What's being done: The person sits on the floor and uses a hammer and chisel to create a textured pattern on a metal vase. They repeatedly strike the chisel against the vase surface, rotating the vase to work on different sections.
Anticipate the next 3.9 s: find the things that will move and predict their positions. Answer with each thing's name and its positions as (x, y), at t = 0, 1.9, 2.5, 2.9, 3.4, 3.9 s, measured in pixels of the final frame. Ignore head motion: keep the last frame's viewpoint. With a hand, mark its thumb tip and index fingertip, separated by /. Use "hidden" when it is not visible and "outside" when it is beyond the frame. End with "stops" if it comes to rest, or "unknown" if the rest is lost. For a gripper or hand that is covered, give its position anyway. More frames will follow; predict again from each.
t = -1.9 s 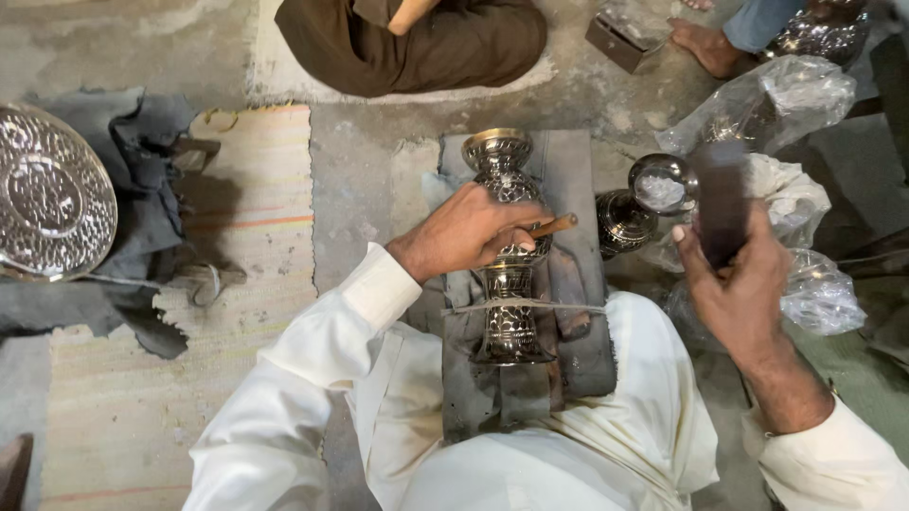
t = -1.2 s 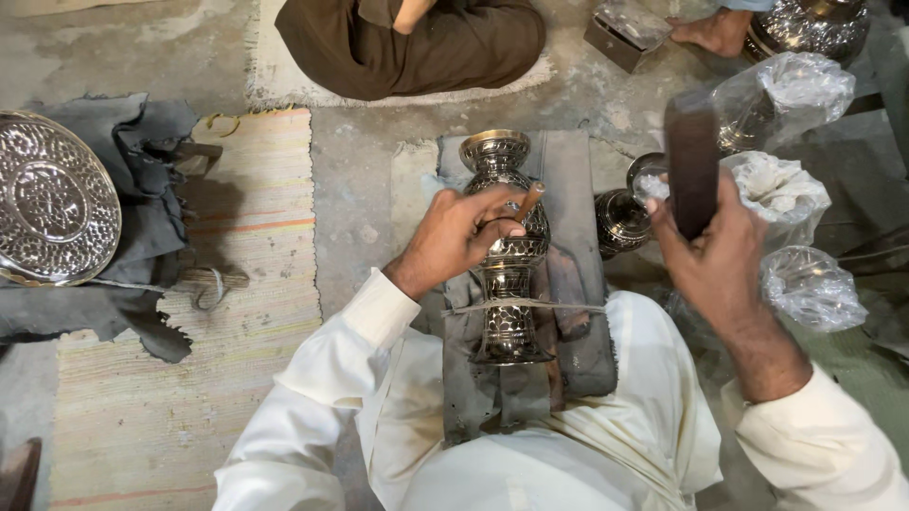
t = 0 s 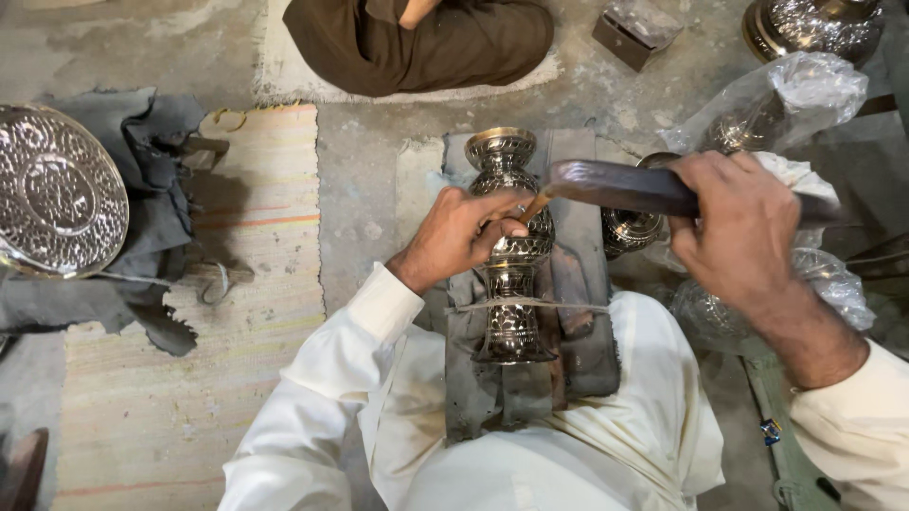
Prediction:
small wooden-handled chisel: (528, 213) hidden (464, 382) (460, 450) (453, 432) (453, 425)
dark wooden mallet stick: (689, 194) (659, 378) stops
left hand: (511, 225)/(528, 193) outside (472, 377)/(478, 337) (457, 460)/(457, 452) (473, 431)/(456, 433) (462, 436)/(455, 434)
right hand: (674, 206)/(678, 170) (626, 365)/(636, 371) stops

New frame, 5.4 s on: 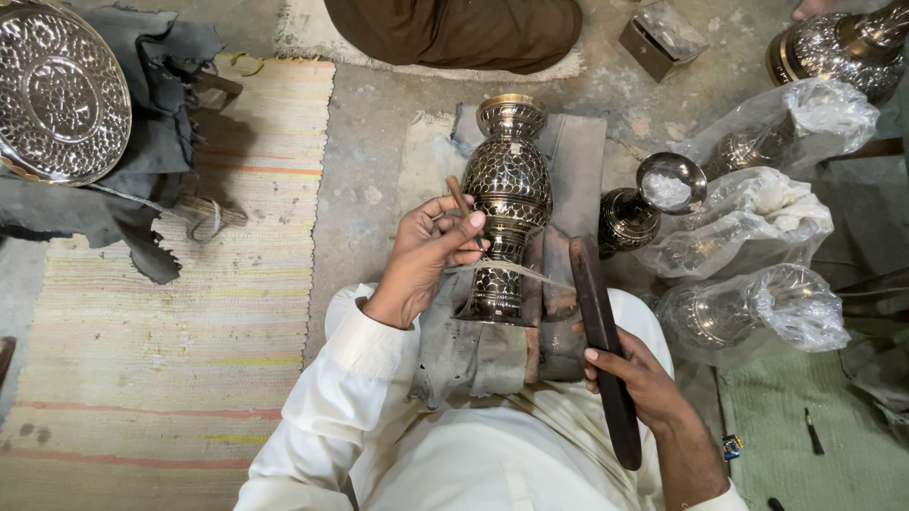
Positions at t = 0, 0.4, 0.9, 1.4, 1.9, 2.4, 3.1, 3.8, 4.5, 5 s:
small wooden-handled chisel: (466, 210) (483, 195) (542, 217) (544, 218) (537, 218) (532, 217) (530, 211) (523, 208) (510, 210) (499, 212)
dark wooden mallet stick: (605, 352) (600, 344) (647, 273) (694, 242) (697, 247) (703, 239) (690, 208) (684, 205) (693, 202) (686, 192)
left hand: (477, 219)/(475, 205) (495, 212)/(494, 186) (541, 231)/(551, 200) (533, 229)/(549, 204) (529, 228)/(543, 202) (527, 229)/(540, 200) (508, 224)/(530, 197) (499, 219)/(523, 188) (496, 220)/(508, 195) (484, 218)/(500, 193)
right hand: (589, 351)/(576, 331) (590, 346)/(575, 324) (628, 302)/(639, 273) (684, 263)/(696, 214) (688, 265)/(693, 218) (691, 255)/(689, 203) (689, 224)/(694, 184) (680, 229)/(674, 177) (675, 219)/(662, 169) (675, 207)/(654, 161)

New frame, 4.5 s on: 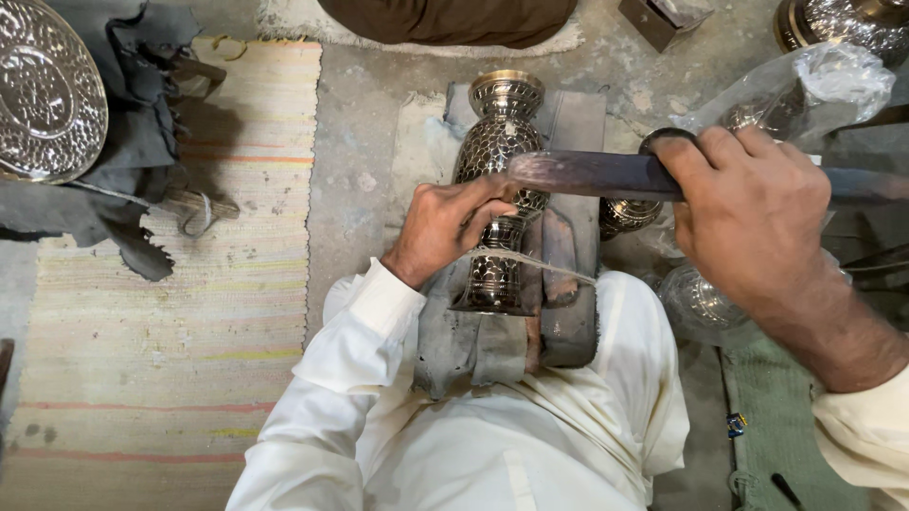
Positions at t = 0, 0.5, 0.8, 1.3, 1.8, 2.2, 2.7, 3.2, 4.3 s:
small wooden-handled chisel: (507, 193) (496, 195) (501, 192) (491, 194) (490, 189) (484, 192) (478, 195) (475, 196) (419, 245)
dark wooden mallet stick: (703, 179) (697, 169) (676, 161) (685, 160) (678, 144) (671, 143) (658, 138) (659, 139) (629, 375)
left hand: (493, 204)/(505, 176) (480, 201)/(497, 176) (480, 204)/(493, 181) (473, 202)/(486, 186) (465, 201)/(482, 177) (459, 201)/(476, 178) (455, 201)/(473, 181) (455, 204)/(466, 186) (427, 258)/(424, 239)
right hand: (683, 198)/(670, 144) (683, 185)/(662, 135) (678, 179)/(651, 128) (669, 175)/(643, 125) (662, 165)/(637, 110) (655, 158)/(629, 112) (646, 141)/(618, 109) (647, 138)/(610, 104) (606, 379)/(630, 347)

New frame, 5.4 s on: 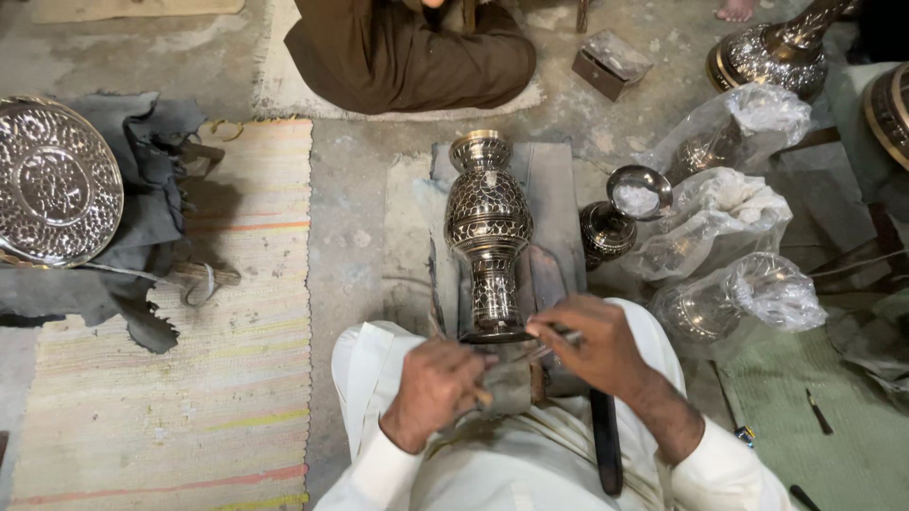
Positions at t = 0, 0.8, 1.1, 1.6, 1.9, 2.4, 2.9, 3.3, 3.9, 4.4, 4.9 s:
engraved metal vase: (489, 236) (540, 142) (504, 242) (492, 256) stops
small wooden-handled chisel: (473, 387) (491, 386) (493, 412) (454, 339) (450, 347) (416, 328) (442, 301) (502, 286) (551, 293) stops
dark wooden mallet stick: (604, 412) (604, 412) (604, 412) (604, 412) (604, 412) (604, 412) (628, 381) (636, 371) (669, 330) (718, 274) (678, 308)
thin cord strap: (514, 345) (514, 362) (516, 381) (512, 335) (515, 335) stops
left hand: (491, 380)/(478, 372) (489, 385)/(499, 366) (495, 404)/(498, 389) (476, 339)/(467, 324) (485, 352)/(465, 334) (421, 332)/(425, 314) (453, 314)/(448, 288) (505, 306)/(504, 272) (546, 311)/(554, 280) (544, 311)/(550, 283) (532, 308)/(553, 280)
right hand: (536, 325)/(537, 320) (508, 161)/(554, 75) (478, 160)/(493, 164) (462, 186)/(477, 193) (494, 185)/(512, 171) (612, 363)/(613, 344) (630, 387)/(606, 366) (623, 384)/(607, 369) (630, 348)/(645, 318) (671, 304)/(688, 279) (659, 319)/(667, 294)

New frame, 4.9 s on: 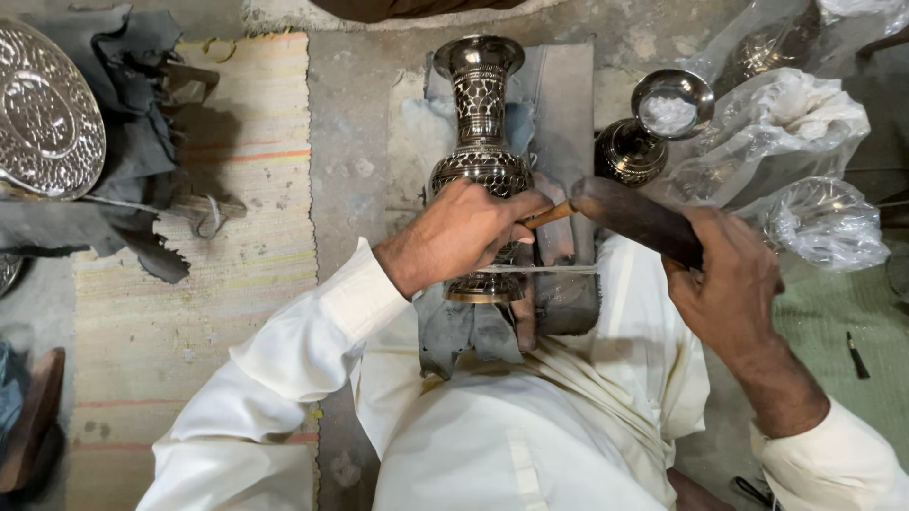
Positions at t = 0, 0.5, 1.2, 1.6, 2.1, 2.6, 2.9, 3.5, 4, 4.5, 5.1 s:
small wooden-handled chisel: (540, 220) (544, 217) (529, 219) (530, 217) (530, 218) (513, 220) (482, 213) (487, 211) (487, 212) (485, 213) (459, 210)
dark wooden mallet stick: (670, 234) (694, 234) (682, 228) (688, 194) (666, 213) (652, 220) (624, 201) (621, 149) (662, 161) (644, 158) (604, 157)
left hand: (516, 236)/(541, 203) (528, 236)/(544, 203) (507, 230)/(531, 206) (514, 233)/(529, 204) (503, 231)/(526, 206) (487, 233)/(510, 203) (479, 233)/(486, 195) (466, 229)/(481, 191) (463, 228)/(480, 188) (461, 227)/(482, 193) (454, 225)/(455, 192)
right hand: (669, 249)/(681, 219) (664, 237)/(692, 214) (658, 244)/(687, 217) (667, 221)/(693, 195) (681, 238)/(681, 198) (674, 242)/(671, 195) (626, 227)/(649, 197) (633, 168)/(633, 125) (671, 180)/(655, 141) (664, 175)/(651, 140) (627, 174)/(631, 137)

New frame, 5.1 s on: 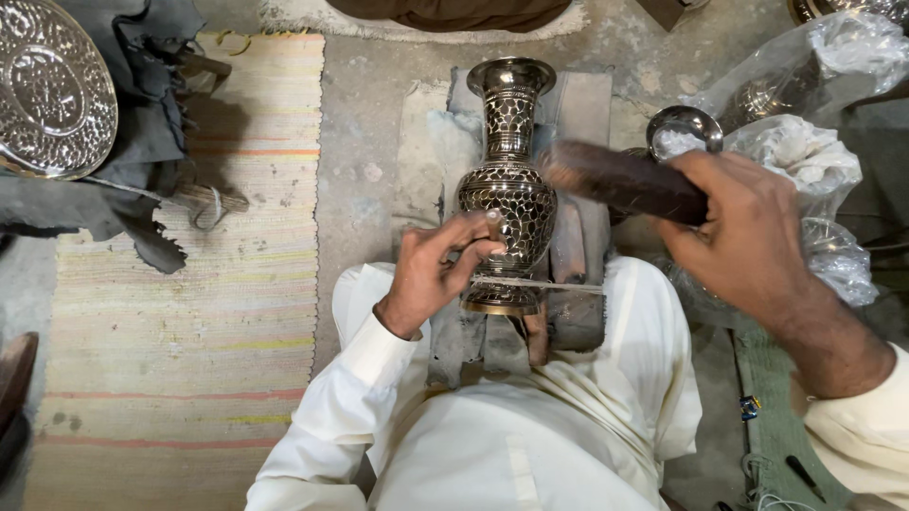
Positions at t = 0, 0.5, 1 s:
dark wooden mallet stick: (660, 192) (661, 170) (647, 164)
right hand: (657, 207)/(664, 172) (640, 194)/(633, 155) (648, 181)/(639, 148)

